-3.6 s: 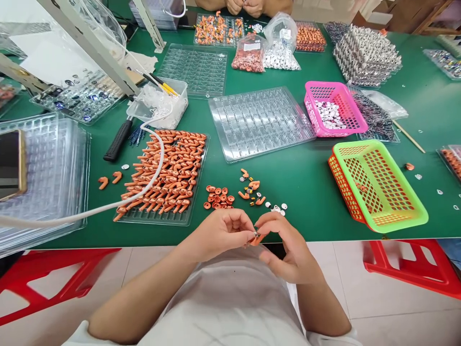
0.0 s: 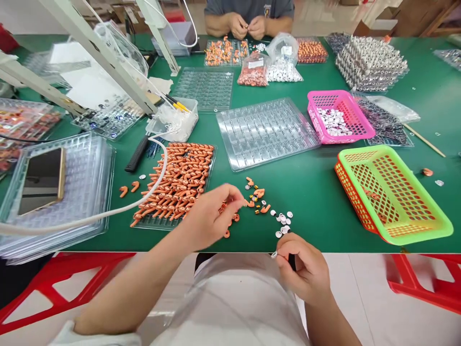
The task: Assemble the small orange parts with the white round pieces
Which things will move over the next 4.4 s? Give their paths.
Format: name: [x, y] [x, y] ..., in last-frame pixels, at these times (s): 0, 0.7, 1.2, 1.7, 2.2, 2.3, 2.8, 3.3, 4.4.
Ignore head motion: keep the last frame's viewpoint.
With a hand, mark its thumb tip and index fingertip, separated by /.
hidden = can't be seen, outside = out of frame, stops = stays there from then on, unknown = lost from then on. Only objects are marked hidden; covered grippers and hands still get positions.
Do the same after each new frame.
orange earbud body with attached white disc: [277, 255] [280, 263] [275, 261] [289, 269] [285, 257] [285, 254] [302, 240] [295, 241] [267, 236]
left hand: [241, 199]/[241, 203] [226, 173]/[230, 172] [169, 118]/[164, 111] [194, 163]/[200, 163] [252, 220]/[259, 217] [249, 217]/[254, 214] [277, 233]/[279, 228] [273, 229]/[273, 234] [265, 241]/[267, 237]
right hand: [279, 256]/[280, 263] [282, 262]/[284, 269] [277, 258]/[279, 268] [290, 269]/[293, 274] [286, 259]/[287, 265] [287, 254]/[288, 261] [306, 240]/[305, 246] [298, 243]/[297, 249] [275, 236]/[275, 243]

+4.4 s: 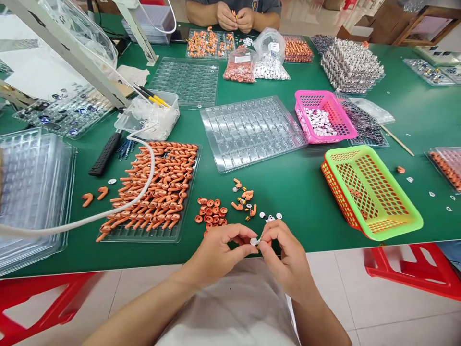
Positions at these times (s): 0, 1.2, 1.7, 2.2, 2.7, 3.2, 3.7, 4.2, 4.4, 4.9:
orange earbud body with attached white disc: [256, 242] [266, 244] [267, 239] [261, 247] [257, 247] [257, 252] [248, 253] [255, 256] [257, 253] [259, 247]
left hand: [254, 247]/[257, 242] [254, 245]/[260, 245] [257, 243]/[260, 240] [258, 243]/[258, 242] [253, 242]/[255, 245] [251, 253]/[253, 243] [232, 244]/[238, 233] [224, 207]/[224, 210] [226, 206]/[226, 210] [252, 228]/[259, 224]
right hand: [265, 241]/[265, 249] [262, 244]/[263, 250] [262, 242]/[263, 240] [267, 246]/[262, 243] [263, 249]/[258, 242] [258, 257]/[254, 254] [255, 257]/[248, 258] [261, 259]/[256, 263] [263, 256]/[259, 259] [262, 252]/[258, 251]

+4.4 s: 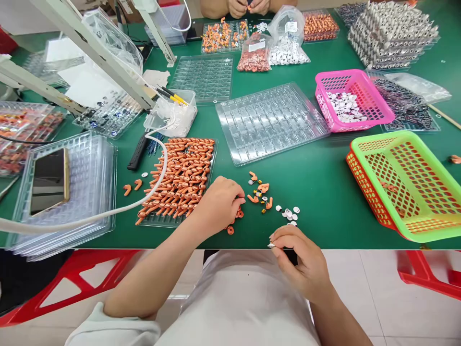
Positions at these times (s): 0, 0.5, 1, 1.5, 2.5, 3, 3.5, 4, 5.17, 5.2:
orange earbud body with attached white disc: [273, 245] [275, 239] [281, 231] [278, 233] [275, 234] [275, 243] [273, 239] [273, 240] [271, 234] [271, 234]
small round orange cap: hidden [270, 216] [270, 227] [272, 231] [271, 233] [271, 241] [269, 237] stops
left hand: [242, 198]/[243, 202] [268, 220]/[275, 217] [270, 230]/[276, 227] [271, 234]/[281, 231] [270, 234]/[279, 232] [268, 239]/[280, 239] [269, 240]/[277, 235] [272, 236]/[268, 234] stops
right hand: [279, 249]/[275, 251] [279, 244]/[274, 243] [284, 235]/[282, 237] [280, 233]/[283, 239] [275, 234]/[278, 239] [274, 240]/[277, 245] [273, 236]/[278, 243] [273, 256]/[273, 238] [278, 231]/[274, 229] [278, 230]/[275, 229]

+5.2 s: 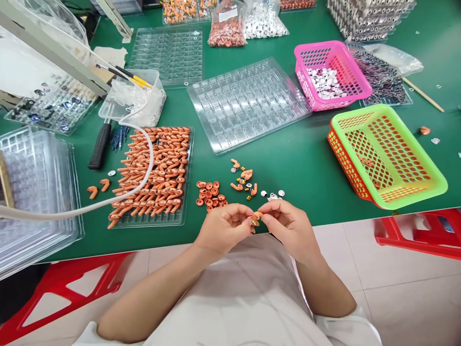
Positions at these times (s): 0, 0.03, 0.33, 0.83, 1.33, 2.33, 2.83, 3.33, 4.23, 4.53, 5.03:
orange earbud body with attached white disc: [256, 219] [256, 219] [255, 219] [257, 217] [253, 222] [253, 232] [250, 235] [251, 236] [265, 218] stops
small round orange cap: [252, 222] [252, 222] [253, 222] [254, 218] [251, 220] [250, 226] [249, 231] [250, 235] [257, 219] stops
left hand: [257, 222]/[256, 219] [256, 222]/[256, 219] [252, 222]/[256, 222] [253, 218]/[256, 217] [254, 224]/[257, 219] [247, 228]/[263, 218] [249, 237]/[260, 222] [252, 241]/[261, 228] [258, 219]/[259, 218] [257, 220]/[258, 219] [250, 219]/[255, 219]
right hand: [262, 215]/[259, 214] [262, 215]/[259, 214] [263, 217]/[260, 217] [263, 217]/[257, 212] [260, 223]/[255, 221] [257, 226]/[253, 235] [256, 230]/[255, 240] [257, 236]/[254, 243] [266, 221]/[259, 215] [265, 223]/[261, 216] [267, 224]/[265, 211]

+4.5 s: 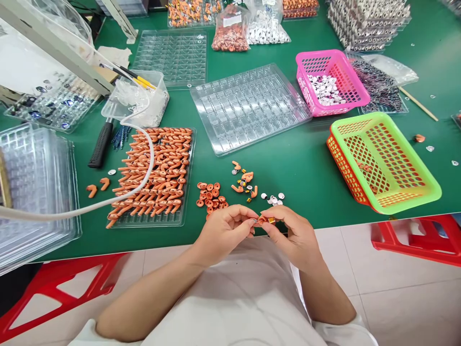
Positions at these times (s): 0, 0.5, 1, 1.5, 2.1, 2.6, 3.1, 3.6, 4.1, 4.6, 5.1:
left hand: [258, 222]/[259, 221] [251, 221]/[256, 221] [254, 231]/[260, 222] [257, 232]/[265, 220] [262, 223]/[263, 218] [265, 223]/[265, 216] [265, 224]/[265, 216] [262, 220]/[266, 215] [261, 220]/[267, 214] [259, 222]/[266, 216] [259, 227]/[270, 218]
right hand: [265, 226]/[262, 218] [267, 227]/[266, 213] [272, 223]/[265, 219] [265, 230]/[262, 228] [272, 225]/[268, 223] [270, 227]/[267, 226] [271, 226]/[266, 224] [270, 228]/[263, 228] [268, 226]/[262, 222] [266, 227]/[259, 223] [269, 225]/[266, 227]

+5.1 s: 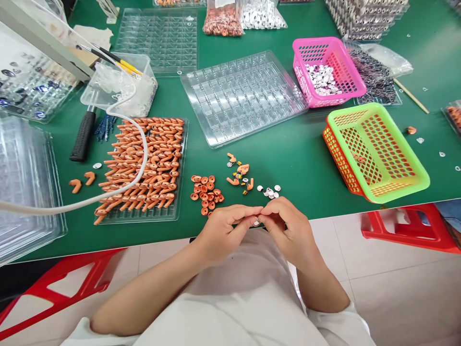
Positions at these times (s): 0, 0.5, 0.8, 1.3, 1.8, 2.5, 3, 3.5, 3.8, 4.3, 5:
orange earbud body with attached white disc: [258, 219] [256, 220] [256, 218] [256, 220] [253, 219] [256, 201] [259, 200] [258, 201] [258, 202] [261, 202] [261, 214]
small round orange cap: hidden [256, 225] [255, 223] [255, 225] [255, 218] [254, 210] [256, 207] [257, 207] [256, 208] [258, 207] [260, 214]
left hand: [256, 219]/[266, 210] [257, 217]/[263, 213] [255, 215]/[260, 210] [251, 218]/[262, 215] [250, 216]/[256, 212] [253, 202]/[257, 201] [255, 202]/[258, 198] [256, 203]/[257, 199] [255, 204]/[258, 200] [254, 210]/[265, 201] [258, 218]/[262, 216]
right hand: [265, 216]/[262, 219] [264, 216]/[258, 217] [263, 215]/[260, 214] [260, 218]/[264, 219] [257, 215]/[260, 217] [255, 217]/[256, 213] [259, 214]/[255, 210] [260, 215]/[256, 206] [260, 214]/[255, 206] [264, 213]/[259, 205] [265, 220]/[264, 210]

